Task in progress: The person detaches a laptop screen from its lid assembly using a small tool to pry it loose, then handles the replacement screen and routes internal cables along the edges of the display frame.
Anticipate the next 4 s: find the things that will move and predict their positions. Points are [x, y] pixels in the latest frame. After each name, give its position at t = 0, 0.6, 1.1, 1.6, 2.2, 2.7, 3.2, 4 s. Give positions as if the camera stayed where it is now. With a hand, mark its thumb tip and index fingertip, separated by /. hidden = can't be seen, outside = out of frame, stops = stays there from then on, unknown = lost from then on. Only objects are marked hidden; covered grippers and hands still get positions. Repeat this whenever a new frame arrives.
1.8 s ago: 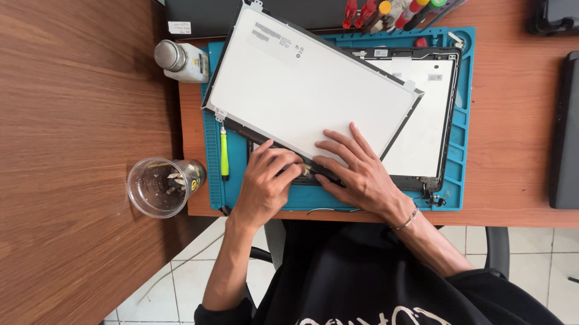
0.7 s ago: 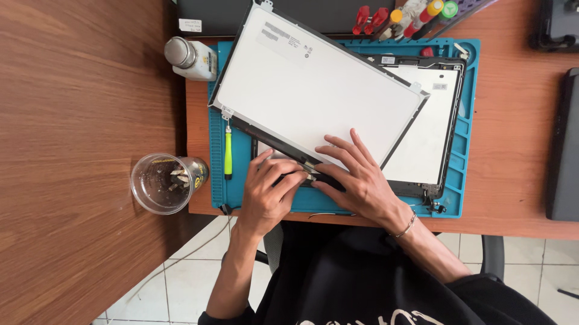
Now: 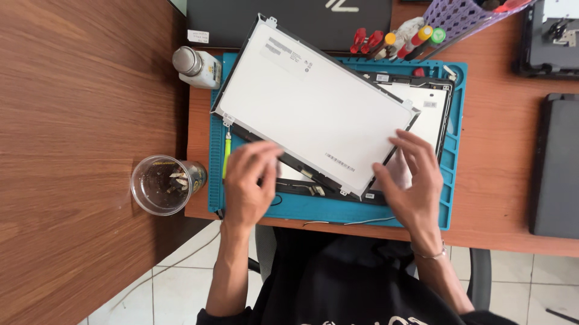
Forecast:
laptop LCD screen panel: [315, 108] [317, 111] [328, 121] [310, 120] [324, 111] [431, 158] [382, 171] [351, 160]
left hand: [275, 159]/[279, 151] [241, 112]/[214, 95] [245, 116]/[223, 102] [227, 164]/[189, 136] [354, 217]/[339, 188] [432, 251]/[460, 227] [418, 231]/[455, 216] [278, 142]/[242, 107]
right hand: [376, 166]/[391, 141] [415, 165]/[428, 130] [409, 160]/[435, 126] [388, 161]/[413, 123] [368, 161]/[380, 114] [443, 153]/[411, 125] [529, 196]/[482, 162] [458, 171]/[439, 164]

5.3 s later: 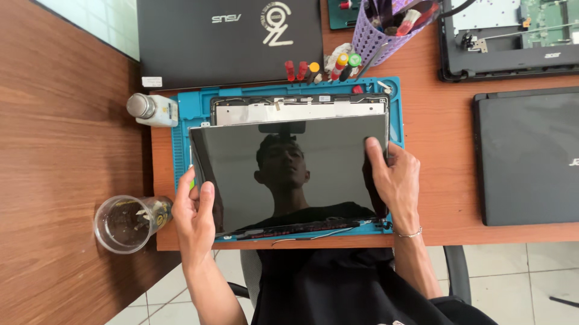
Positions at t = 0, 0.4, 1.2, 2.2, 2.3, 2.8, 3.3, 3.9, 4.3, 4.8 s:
laptop LCD screen panel: [291, 177] [292, 178] [347, 169] [460, 151] [468, 152] [478, 147] [499, 142] stops
laptop lid with foil lining: [299, 110] [299, 110] [299, 110] [299, 110] [299, 110] [299, 110] [299, 110] [299, 110] [299, 110] [304, 158]
left hand: [208, 185]/[199, 166] [212, 181]/[207, 162] [271, 172]/[271, 165] [407, 152]/[405, 140] [418, 154]/[414, 142] [438, 152]/[433, 134] [448, 153]/[433, 119] [325, 154]/[326, 148] [243, 180]/[239, 168] [219, 188]/[203, 170]
right hand: [369, 139]/[374, 159] [369, 142]/[375, 156] [456, 156]/[460, 129] outside outside outside outside [533, 149]/[528, 144] [425, 168]/[424, 144] [392, 172]/[402, 137]

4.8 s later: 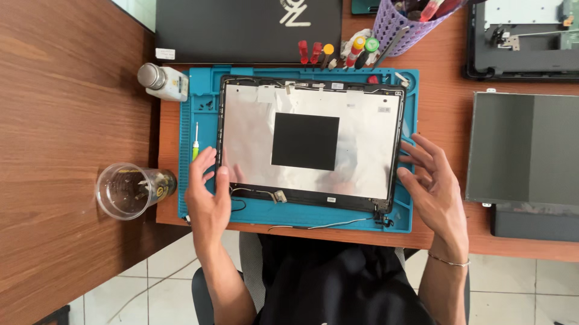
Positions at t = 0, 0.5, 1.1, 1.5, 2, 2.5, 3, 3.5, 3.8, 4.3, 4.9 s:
display cable with connector: [262, 192] [262, 192] [262, 192] [262, 192] [262, 192] [262, 192] [256, 193] [259, 193] [260, 197] [254, 207] [243, 195]
lime green screwdriver: [195, 149] [195, 149] [195, 149] [191, 157] [190, 147] [185, 156] stops
left hand: [222, 168]/[209, 148] [219, 168]/[212, 153] [202, 170]/[204, 160] [195, 158]/[187, 155] [192, 147]/[184, 141] [237, 199]/[222, 194] [230, 199]/[225, 197] [247, 211]/[229, 197] [246, 205]/[228, 195] [234, 197]/[227, 196] [237, 198]/[225, 198]
right hand: [400, 172]/[414, 137] [394, 174]/[412, 135] [389, 173]/[404, 138] [390, 171]/[405, 137] [395, 166]/[406, 142] [289, 209]/[285, 182] [277, 210]/[270, 189] [277, 210]/[276, 193] [274, 217]/[276, 199] [266, 233]/[269, 212] [248, 197]/[248, 189]

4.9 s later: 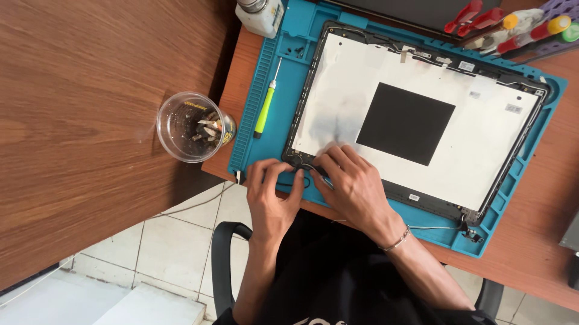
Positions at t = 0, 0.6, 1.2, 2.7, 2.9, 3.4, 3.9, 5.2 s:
display cable with connector: [313, 170] [309, 166] [308, 167] [308, 170] [308, 173] [311, 177] [310, 179] [298, 184]
left hand: [300, 171]/[289, 167] [299, 169]/[294, 160] [299, 168]/[294, 161] [283, 158]/[280, 153] [283, 163]/[280, 157] [287, 159]/[284, 155] [287, 162]/[284, 159] [289, 158]/[286, 152]
right hand: [313, 174]/[319, 165] [318, 166]/[318, 158] [320, 167]/[319, 154] [318, 168]/[311, 157] stops

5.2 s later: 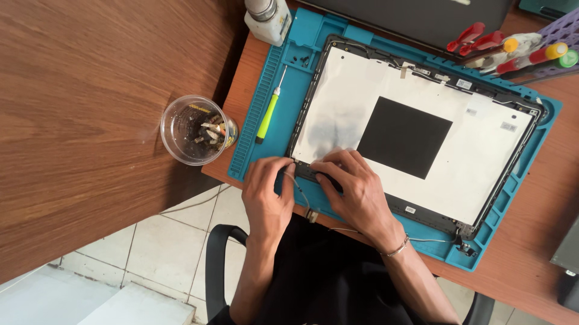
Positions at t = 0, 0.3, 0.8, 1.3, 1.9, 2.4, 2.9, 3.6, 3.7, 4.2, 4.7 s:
display cable with connector: [300, 191] [298, 193] [295, 190] [290, 188] [292, 198] [301, 209] stops
left hand: [292, 166]/[289, 160] [291, 167]/[288, 161] [288, 163]/[285, 159] [281, 159]/[278, 153] [283, 177]/[291, 164] [297, 161]/[288, 148] [292, 152]/[284, 149] [286, 158]/[281, 155] [285, 163]/[281, 158] [287, 169]/[281, 161] [290, 181]/[281, 182]
right hand: [320, 176]/[314, 165] [319, 176]/[313, 164] [301, 159]/[299, 147] [297, 154]/[298, 144] [298, 155]/[296, 142] [302, 154]/[296, 141] [305, 151]/[302, 136] [309, 148]/[303, 137] [309, 148]/[303, 137] [310, 150]/[304, 138] [298, 166]/[296, 157]

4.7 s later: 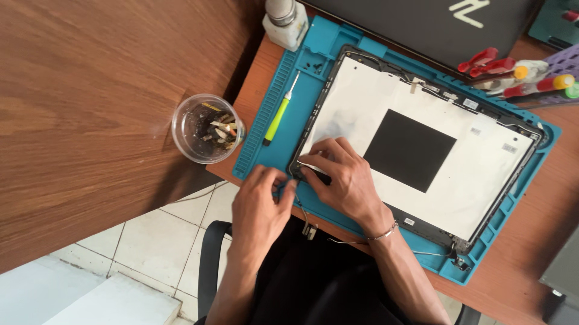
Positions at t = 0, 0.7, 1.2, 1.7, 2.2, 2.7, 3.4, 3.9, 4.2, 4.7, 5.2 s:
display cable with connector: [304, 215] [298, 208] [291, 154] [283, 228] [281, 229] [287, 223] [287, 221] hidden hidden hidden hidden
left hand: [293, 183]/[284, 183] [291, 173]/[285, 170] [290, 165]/[282, 159] [299, 156]/[289, 150] [289, 156]/[286, 152] [300, 148]/[296, 147] [304, 140]/[297, 139] [307, 126]/[301, 125] [311, 120]/[305, 122] [316, 115]/[310, 115] [319, 107]/[312, 108]
right hand: [303, 170]/[302, 161] [304, 165]/[301, 152] [308, 160]/[303, 142] [310, 159]/[305, 141] [310, 158]/[306, 140] [311, 158]/[305, 136] [322, 143]/[315, 125] [326, 129]/[318, 106] [325, 130]/[320, 103] [325, 130]/[324, 99] [325, 119]/[328, 90]

